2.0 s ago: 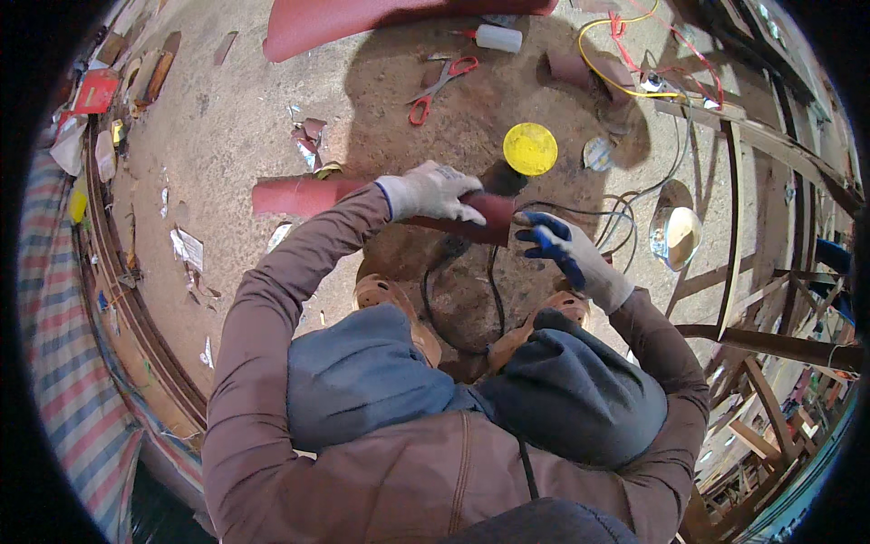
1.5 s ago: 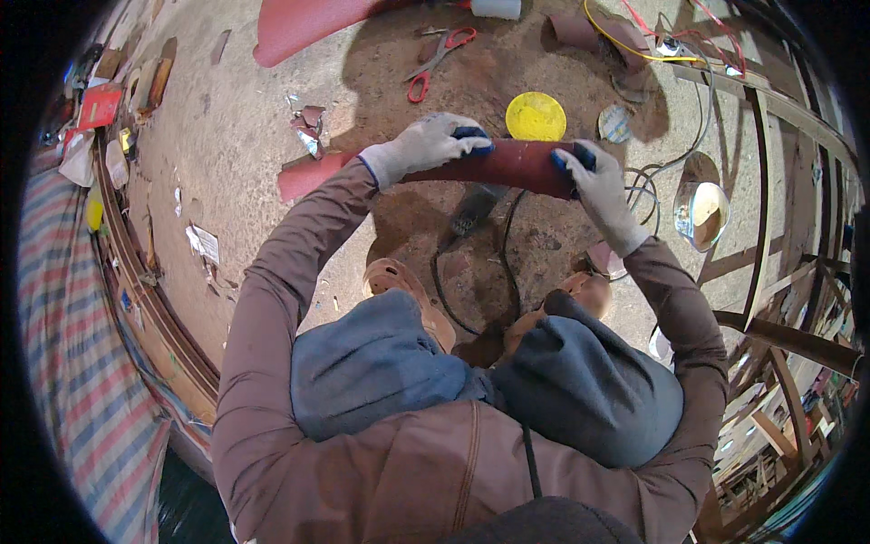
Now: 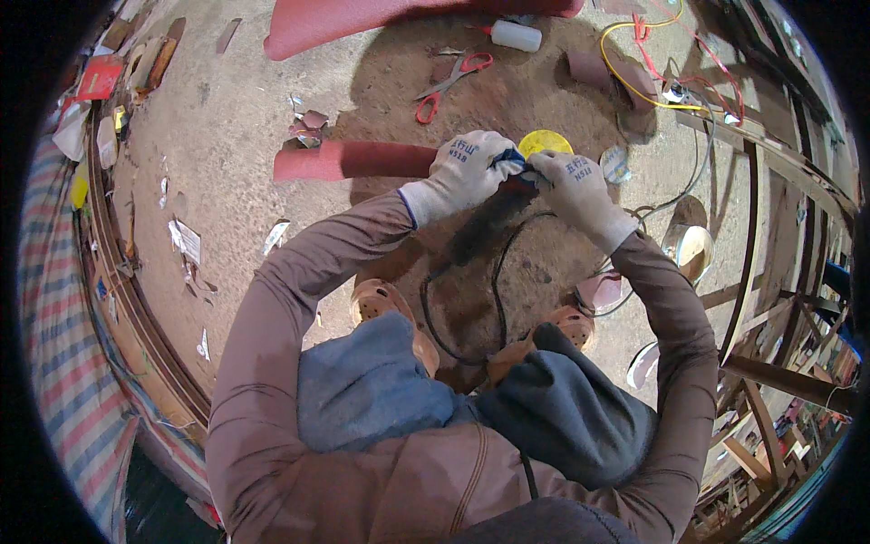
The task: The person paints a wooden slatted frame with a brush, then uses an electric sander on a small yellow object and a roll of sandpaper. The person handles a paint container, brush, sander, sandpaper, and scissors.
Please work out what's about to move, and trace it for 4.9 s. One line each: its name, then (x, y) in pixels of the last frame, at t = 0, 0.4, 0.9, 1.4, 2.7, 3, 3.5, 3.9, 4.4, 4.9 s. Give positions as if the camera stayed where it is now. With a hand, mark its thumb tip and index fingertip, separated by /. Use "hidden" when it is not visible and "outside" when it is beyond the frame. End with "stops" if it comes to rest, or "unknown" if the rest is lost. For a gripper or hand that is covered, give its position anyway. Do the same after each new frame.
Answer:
narrow curled strip of red sandpaper: (397, 160) (383, 185) (367, 167) (306, 208) stops
small square piece of red sandpaper: hidden hidden (503, 253) (480, 140) (354, 158) (385, 163) (451, 231) (448, 226) stops
white glue bottle with red nozzle: (514, 35) (514, 35) (514, 35) (514, 35) (612, 196) (606, 192) (603, 222) (587, 217) (573, 197) (575, 175)
left hand: (513, 164)/(511, 155) (504, 175)/(498, 177) (370, 117)/(360, 113) (458, 135)/(455, 132) (342, 152)/(335, 138) (366, 156)/(363, 144) (438, 215)/(444, 197) (433, 210)/(436, 192) (428, 208)/(431, 188) (426, 207)/(428, 188)
right hand: (534, 176)/(532, 167) (521, 199)/(519, 191) (510, 256)/(495, 238) (491, 124)/(500, 109) (605, 214)/(627, 178) (600, 208)/(619, 173) (598, 241)/(616, 199) (584, 238)/(599, 193) (571, 217)/(586, 174) (573, 196)/(586, 154)

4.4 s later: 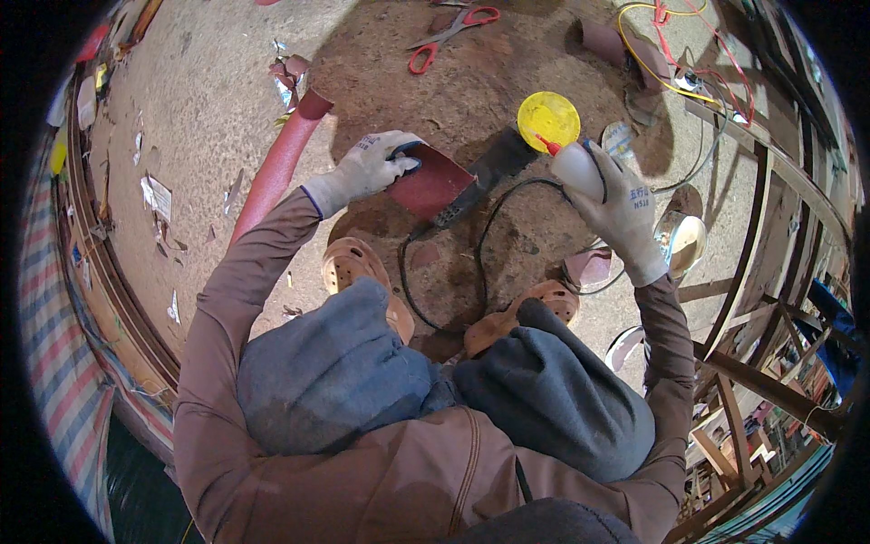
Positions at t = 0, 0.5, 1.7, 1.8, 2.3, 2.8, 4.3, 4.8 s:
small square piece of red sandpaper: (431, 182) (428, 181) (429, 145) (429, 144) (453, 139) (540, 131) (567, 121) (538, 112)
white glue bottle with red nozzle: (575, 167) (580, 144) (608, 194) (604, 198) (618, 178) (609, 167) stops
left hand: (413, 164)/(419, 143) (411, 163)/(415, 143) (413, 130)/(408, 113) (413, 129)/(409, 112) (435, 123)/(440, 100) (534, 116)/(534, 90) (578, 120)/(593, 89) (575, 150)/(576, 134)
right hand: (571, 188)/(591, 145) (575, 166)/(593, 124) (598, 211)/(623, 175) (595, 213)/(620, 175) (604, 191)/(627, 162) (600, 179)/(615, 159) (547, 171)/(547, 144) (627, 176)/(644, 148)

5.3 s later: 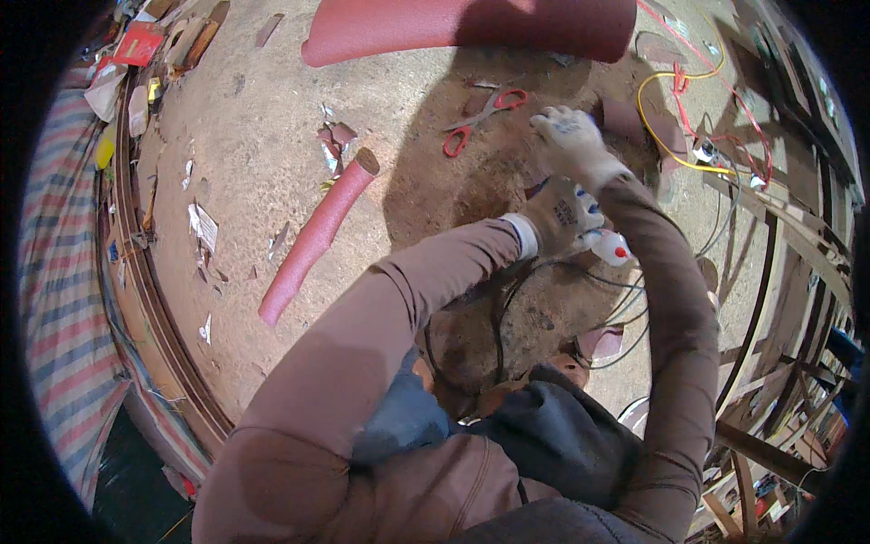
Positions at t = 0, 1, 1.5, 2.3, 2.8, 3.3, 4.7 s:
red-handled scissors: (480, 117) (662, 122) (682, 371) (747, 413) (775, 414) (771, 396) (765, 388)
right hand: (539, 141)/(537, 124) (660, 187)/(718, 126) (629, 415)/(692, 355) (703, 434)/(724, 356) (745, 441)/(734, 366) (743, 431)/(725, 355) (739, 410)/(717, 349)

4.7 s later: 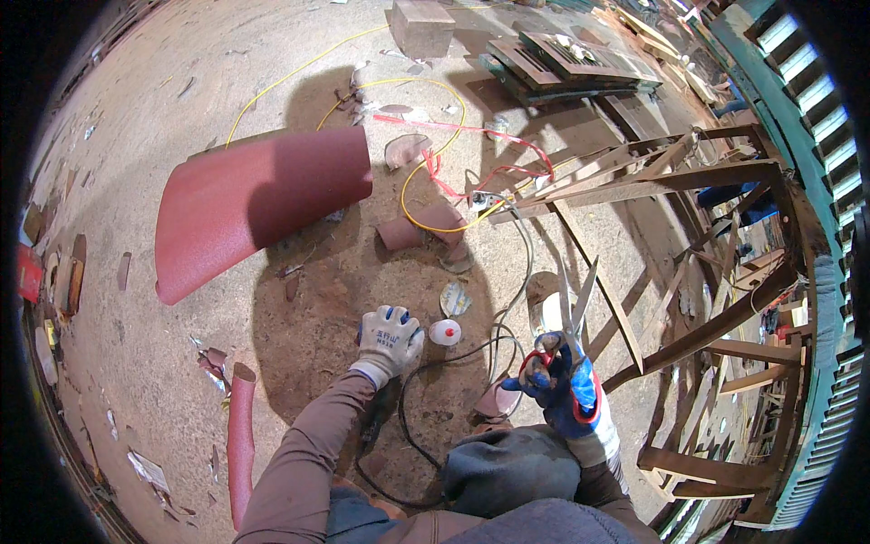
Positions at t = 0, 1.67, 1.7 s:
right hand: (582, 364)/(542, 341) (566, 372)/(524, 344) (566, 373)/(524, 344)

